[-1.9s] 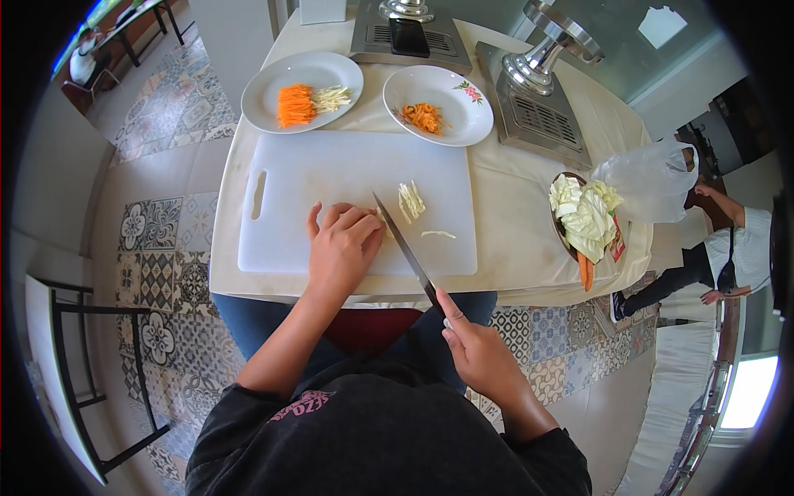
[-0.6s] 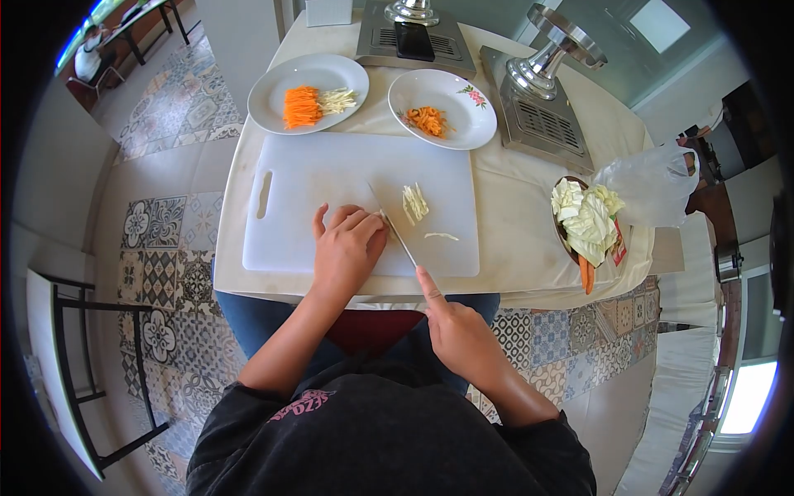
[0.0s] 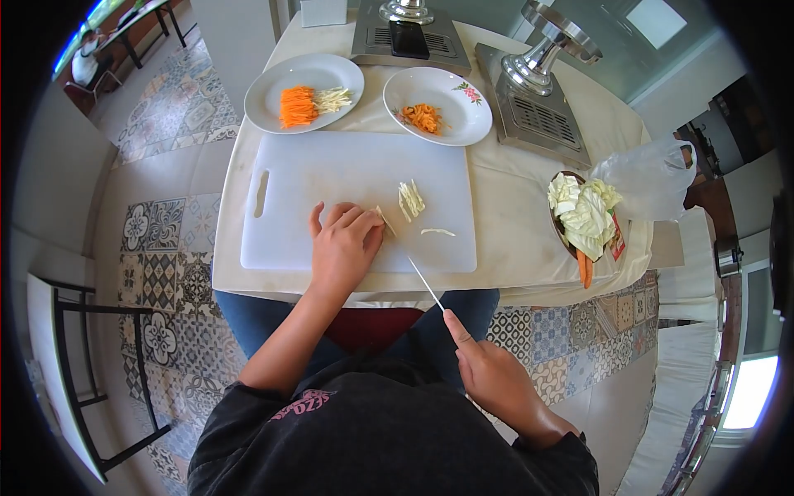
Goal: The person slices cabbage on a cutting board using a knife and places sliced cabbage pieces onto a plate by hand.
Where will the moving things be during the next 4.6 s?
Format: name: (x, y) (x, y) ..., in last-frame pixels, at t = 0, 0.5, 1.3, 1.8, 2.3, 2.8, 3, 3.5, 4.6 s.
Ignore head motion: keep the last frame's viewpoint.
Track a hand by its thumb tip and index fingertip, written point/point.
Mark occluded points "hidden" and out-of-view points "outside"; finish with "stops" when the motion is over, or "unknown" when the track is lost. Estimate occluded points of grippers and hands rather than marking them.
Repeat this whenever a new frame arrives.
white-handled kitchen knife: (432, 293) (435, 279) (446, 278) (485, 281) (479, 279) (441, 276) (432, 270) (427, 260) (425, 251)
small cabbage piece: (383, 219) (386, 221) (397, 205) hidden hidden hidden hidden hidden hidden
long cabbage strip: (438, 231) (438, 231) (438, 231) (439, 231) (386, 215) stops
left hand: (376, 228)/(376, 224) (376, 227)/(376, 223) (380, 218)/(396, 193) (420, 234)/(420, 227) (385, 190)/(392, 185) (380, 233)/(383, 223) (386, 231)/(383, 224) stops
right hand: (459, 360)/(449, 310) (466, 340)/(453, 298) (479, 340)/(464, 301) (491, 339)/(510, 291) (486, 336)/(506, 287) (458, 337)/(460, 288) (449, 328)/(451, 280) (445, 319)/(446, 270) (460, 306)/(448, 258)

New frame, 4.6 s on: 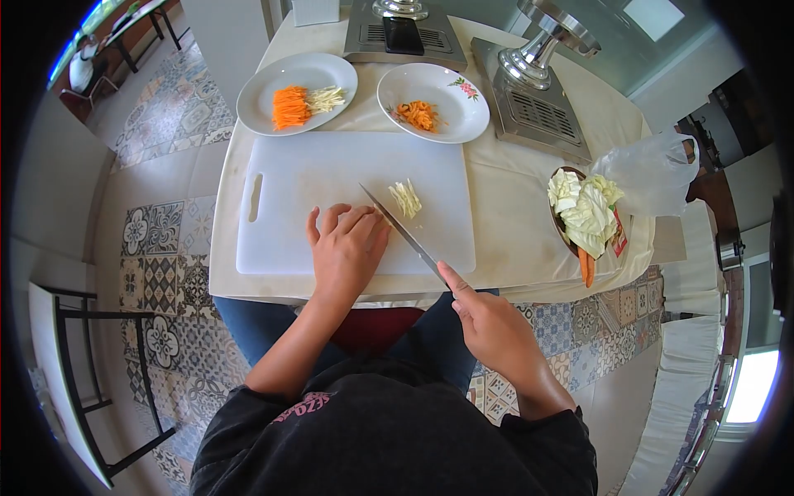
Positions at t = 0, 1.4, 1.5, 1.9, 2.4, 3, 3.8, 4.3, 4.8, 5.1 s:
white-handled kitchen knife: (422, 253) (436, 270) (441, 264) (443, 263) (472, 266) (472, 276) (450, 296) (436, 291) (429, 281) (442, 284)
bunch of sliced cabbage strips: (406, 198) (406, 198) (406, 198) (406, 198) (405, 200) (404, 201) (403, 198) (399, 193) (380, 172) (376, 169)
left hand: (381, 229)/(376, 220) (381, 230)/(378, 224) (380, 230)/(378, 223) (381, 231)/(380, 217) (374, 208)/(398, 183) (394, 207)/(400, 196) (395, 203)/(398, 194) (389, 197)/(392, 187) (374, 178)/(373, 171) (370, 178)/(368, 171)
right hand: (458, 308)/(445, 260) (463, 323)/(456, 279) (464, 319)/(458, 273) (469, 316)/(464, 270) (482, 308)/(483, 269) (489, 320)/(485, 283) (476, 332)/(466, 294) (457, 325)/(448, 289) (450, 314)/(440, 274) (470, 322)/(458, 282)

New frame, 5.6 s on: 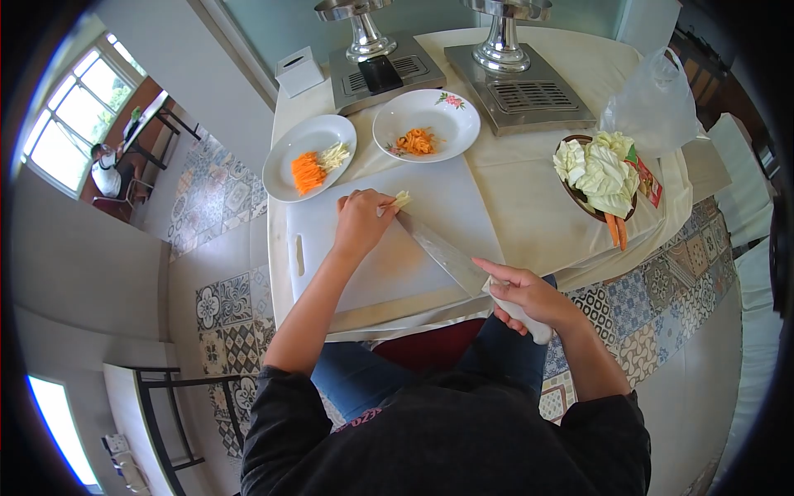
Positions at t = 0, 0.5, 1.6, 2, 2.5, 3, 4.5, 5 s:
white-handled kitchen knife: (464, 270) (401, 204) (461, 202) (470, 193) (472, 196) (471, 196) (504, 183) (507, 187)
bunch of sliced cabbage strips: (397, 201) (343, 147) (334, 152) stops
cabbage leaf piece: hidden hidden hidden hidden hidden hidden (561, 146) (485, 156)
left hand: (393, 209)/(391, 203) (340, 153)/(338, 148) (376, 225)/(367, 217) (343, 168)/(339, 169) (429, 169)/(412, 174) (364, 151)/(363, 151) (556, 159)/(551, 145) (484, 183)/(484, 153)
right hand: (491, 287)/(475, 261) (420, 216)/(407, 192) (488, 226)/(474, 198) (497, 222)/(483, 193) (495, 227)/(485, 193) (492, 231)/(484, 194) (518, 220)/(514, 182) (521, 218)/(519, 180)

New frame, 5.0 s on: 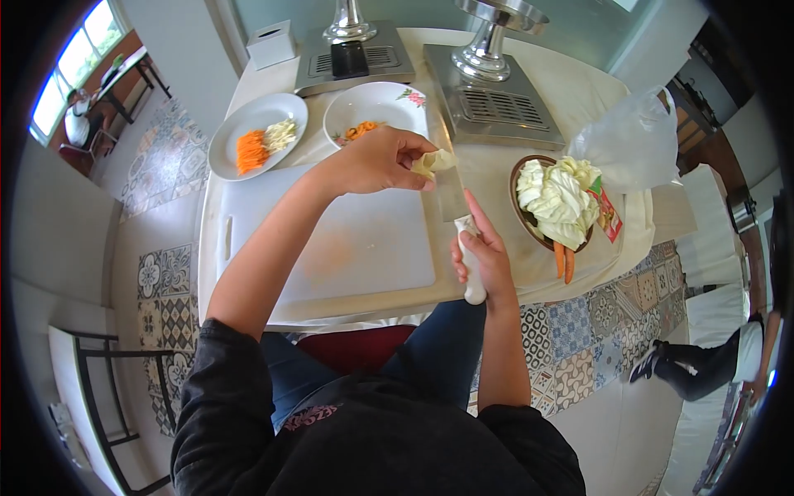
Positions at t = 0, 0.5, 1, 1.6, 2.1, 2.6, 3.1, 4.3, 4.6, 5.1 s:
white-handled kitchen knife: (452, 198) (450, 191) (442, 198) (402, 253) (379, 281) (375, 280) (346, 271) (360, 277) stops
cabbage leaf piece: (432, 162) (315, 196) (314, 190) (310, 254) (302, 252) (298, 237) (309, 236) (320, 242) stops
left hand: (424, 190)/(431, 158) (308, 221)/(291, 191) (314, 205)/(305, 186) (285, 265)/(294, 245) (327, 284)/(319, 252) (328, 261)/(323, 238) (308, 250)/(305, 225) (312, 255)/(325, 234) stops
right hand: (460, 233)/(466, 192) (460, 231)/(467, 194) (454, 237)/(460, 197) (418, 295)/(418, 246) (398, 329)/(393, 277) (392, 327)/(389, 276) (369, 327)/(360, 275) (388, 335)/(372, 288) stops

